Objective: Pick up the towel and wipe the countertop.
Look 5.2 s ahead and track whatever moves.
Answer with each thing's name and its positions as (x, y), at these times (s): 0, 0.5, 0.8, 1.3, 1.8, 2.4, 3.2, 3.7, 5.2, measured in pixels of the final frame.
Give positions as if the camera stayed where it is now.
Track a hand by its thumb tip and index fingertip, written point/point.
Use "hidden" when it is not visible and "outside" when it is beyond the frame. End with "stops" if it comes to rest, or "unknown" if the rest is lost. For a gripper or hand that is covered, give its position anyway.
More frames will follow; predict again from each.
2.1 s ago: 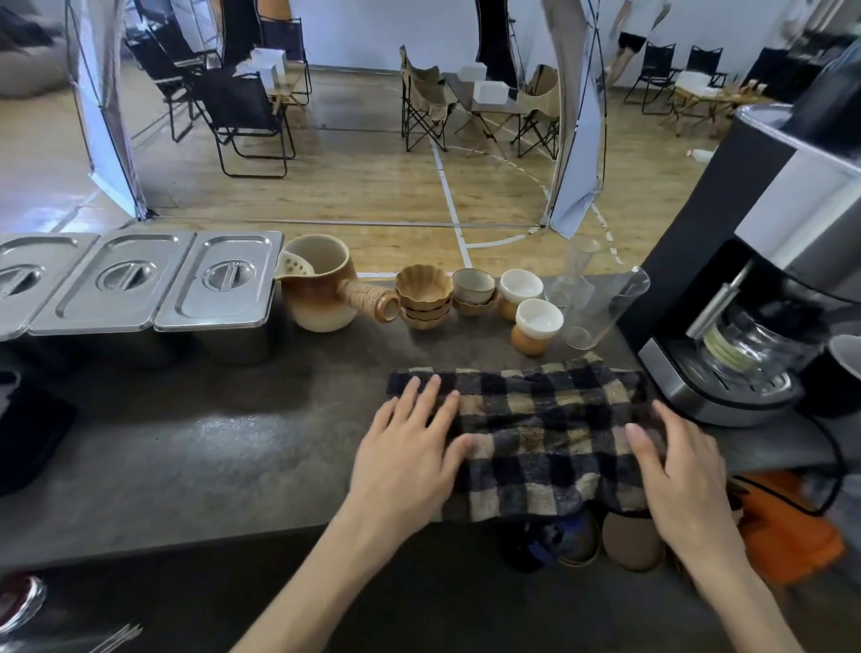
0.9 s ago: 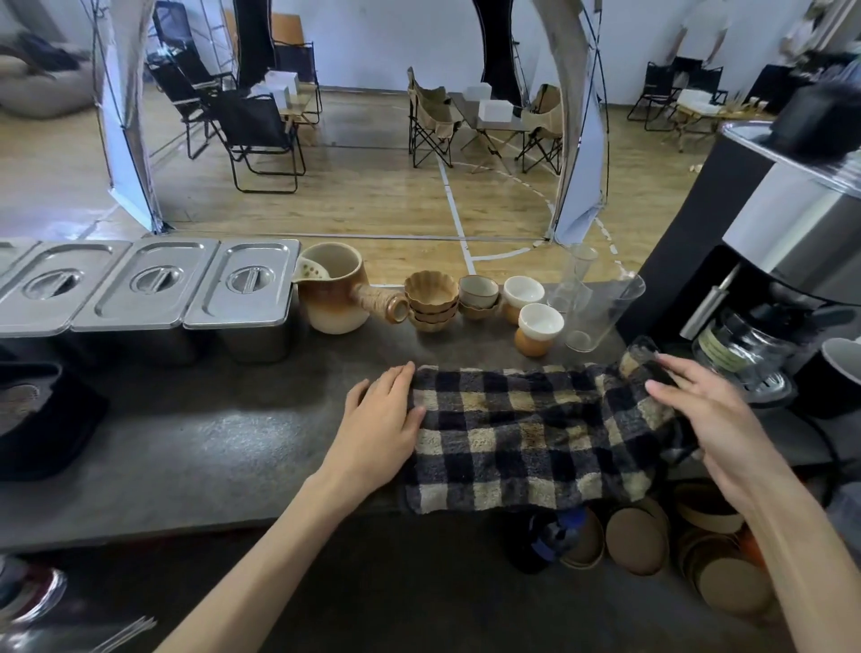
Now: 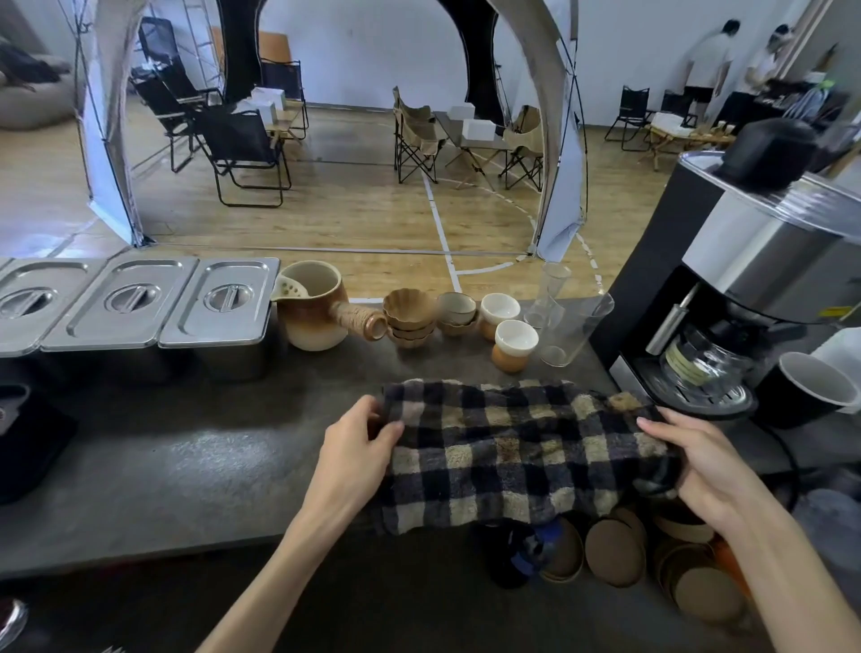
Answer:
black and beige checkered towel: (522, 452) (525, 458) (536, 429) (538, 406) (538, 403) (550, 434) (365, 438) (212, 465) (519, 418)
left hand: (398, 415)/(401, 413) (429, 361)/(439, 356) (519, 347)/(522, 341) (492, 356)/(497, 331) (463, 371)/(484, 382) (507, 415)/(502, 369) (314, 422)/(318, 371) (141, 472)/(155, 424) (495, 445)/(489, 394)
right hand: (636, 425)/(623, 407) (613, 381)/(608, 346) (550, 370)/(539, 326) (564, 360)/(557, 323) (601, 363)/(582, 333) (578, 432)/(590, 410) (387, 429)/(422, 388) (217, 464)/(280, 401) (541, 471)/(545, 420)

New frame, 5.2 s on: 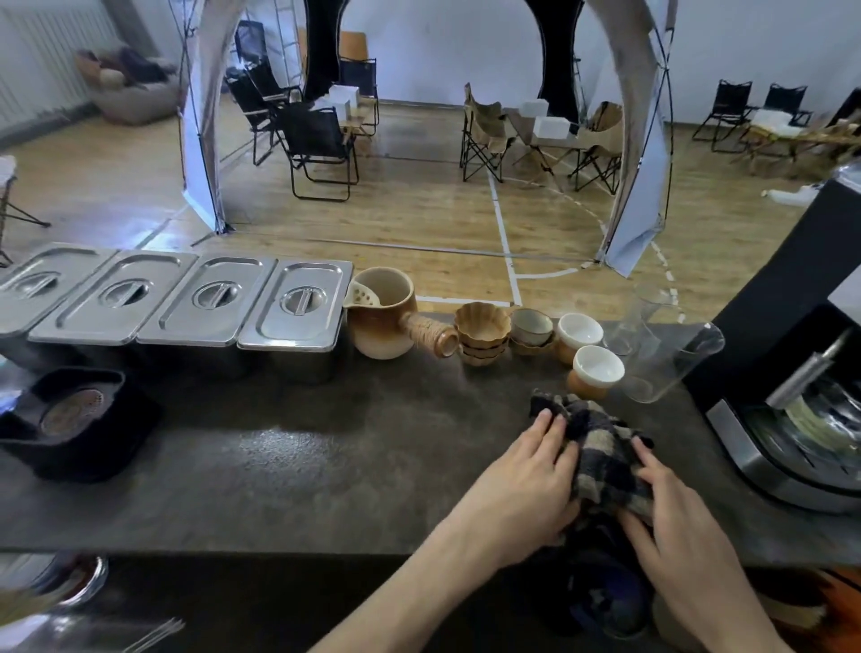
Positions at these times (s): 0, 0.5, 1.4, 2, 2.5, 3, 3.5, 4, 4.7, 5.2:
black and beige checkered towel: (599, 460) (491, 445) (224, 471) (232, 479) (395, 490) (548, 512) (519, 513) (218, 492) (477, 457) (615, 490)
left hand: (570, 490)/(566, 430) (473, 467)/(477, 383) (193, 513)/(215, 442) (201, 517)/(215, 426) (378, 536)/(377, 442) (527, 523)/(517, 457) (458, 565)/(489, 496) (130, 561)/(182, 489) (460, 479)/(459, 410) (570, 529)/(581, 466)
right hand: (619, 524)/(628, 466) (500, 480)/(508, 441) (223, 508)/(237, 453) (253, 509)/(280, 473) (415, 545)/(432, 509) (567, 566)/(589, 519) (527, 576)/(531, 477) (235, 538)/(232, 474) (513, 490)/(505, 453) (627, 530)/(623, 481)

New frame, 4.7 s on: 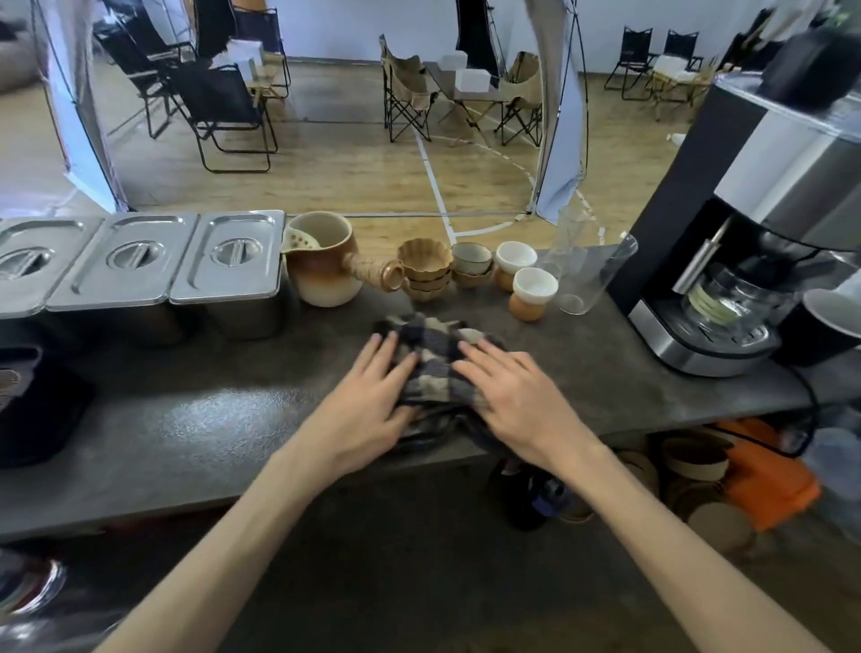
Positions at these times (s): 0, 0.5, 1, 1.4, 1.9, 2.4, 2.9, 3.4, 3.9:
black and beige checkered towel: (436, 377) (559, 383) (230, 439) (211, 451) (210, 452) (160, 487) (201, 585) (283, 604) (317, 575)
left hand: (423, 395)/(414, 337) (524, 423)/(529, 369) (162, 494)/(198, 421) (120, 435)/(175, 413) (153, 424)/(152, 406) (115, 452)/(122, 422) (143, 555)/(135, 545) (235, 573)/(228, 565) (278, 549)/(270, 548)
right hand: (472, 400)/(461, 372) (571, 411)/(565, 379) (259, 467)/(259, 431) (281, 418)/(306, 379) (250, 427)/(294, 399) (184, 462)/(216, 420) (250, 546)/(269, 507) (316, 561)/(336, 527) (341, 541)/(359, 511)

